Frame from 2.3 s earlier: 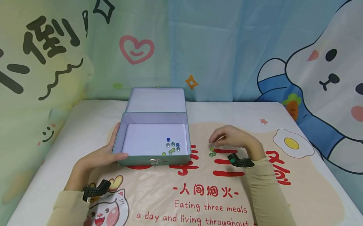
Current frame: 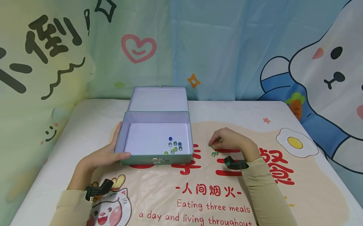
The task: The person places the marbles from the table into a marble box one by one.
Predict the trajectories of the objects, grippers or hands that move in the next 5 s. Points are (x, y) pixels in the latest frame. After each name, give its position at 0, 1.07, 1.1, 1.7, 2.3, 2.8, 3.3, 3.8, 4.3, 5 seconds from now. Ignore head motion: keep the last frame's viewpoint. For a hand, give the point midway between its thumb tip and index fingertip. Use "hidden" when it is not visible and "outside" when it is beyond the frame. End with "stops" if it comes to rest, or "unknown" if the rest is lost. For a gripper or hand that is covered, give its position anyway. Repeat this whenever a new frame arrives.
yellow-green glass marble: (213, 147) (211, 145) (210, 145) (208, 143) (205, 138) (203, 134) (199, 132) (190, 132) (177, 127) (172, 130)
right hand: (214, 146) (211, 145) (211, 145) (211, 143) (209, 139) (207, 135) (203, 132) (194, 133) (181, 127) (176, 131)

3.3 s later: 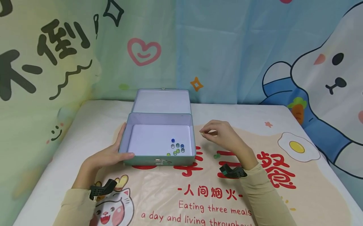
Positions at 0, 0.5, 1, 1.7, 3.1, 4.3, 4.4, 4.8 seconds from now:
yellow-green glass marble: (202, 134) (193, 134) (180, 128) (175, 132) hidden hidden hidden hidden
right hand: (205, 134) (196, 135) (184, 128) (179, 132) (174, 149) (174, 150) (174, 150) (171, 149)

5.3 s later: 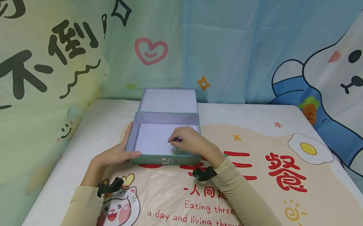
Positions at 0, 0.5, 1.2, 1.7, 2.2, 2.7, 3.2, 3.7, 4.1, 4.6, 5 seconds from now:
right hand: (175, 143) (184, 131) (203, 123) (221, 131) (226, 136) (226, 145) (228, 151) (229, 155) stops

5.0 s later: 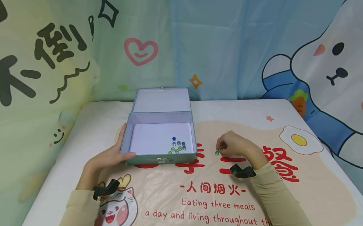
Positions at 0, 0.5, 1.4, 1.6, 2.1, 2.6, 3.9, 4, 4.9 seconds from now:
green glass marble: (220, 150) (218, 147) (211, 143) (210, 143) (208, 139) (206, 135) (184, 132) (182, 129) (174, 127)
right hand: (223, 150) (220, 147) (214, 144) (213, 142) (211, 138) (208, 136) (187, 132) (185, 129) (177, 128)

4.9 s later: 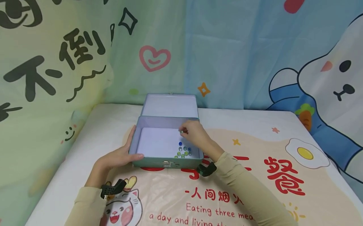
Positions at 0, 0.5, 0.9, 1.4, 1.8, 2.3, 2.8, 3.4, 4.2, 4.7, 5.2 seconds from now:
green glass marble: (181, 132) (181, 138) (182, 140) hidden hidden hidden (183, 139) stops
right hand: (185, 133) (185, 139) (186, 141) (187, 142) (187, 141) (186, 140) (198, 134) (222, 144) (222, 156) (223, 159) (223, 160)

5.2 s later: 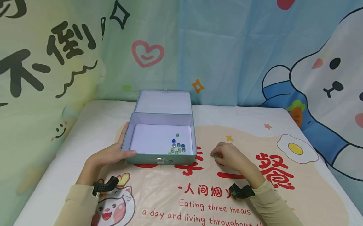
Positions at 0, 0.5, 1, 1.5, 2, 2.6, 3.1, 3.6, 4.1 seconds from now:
green glass marble: (215, 156) (215, 156) (213, 155) (211, 150) (210, 146) (198, 130) (182, 117) (172, 125) (167, 133)
right hand: (216, 156) (216, 156) (215, 155) (214, 150) (213, 145) (202, 130) (185, 118) (176, 125) (171, 133)

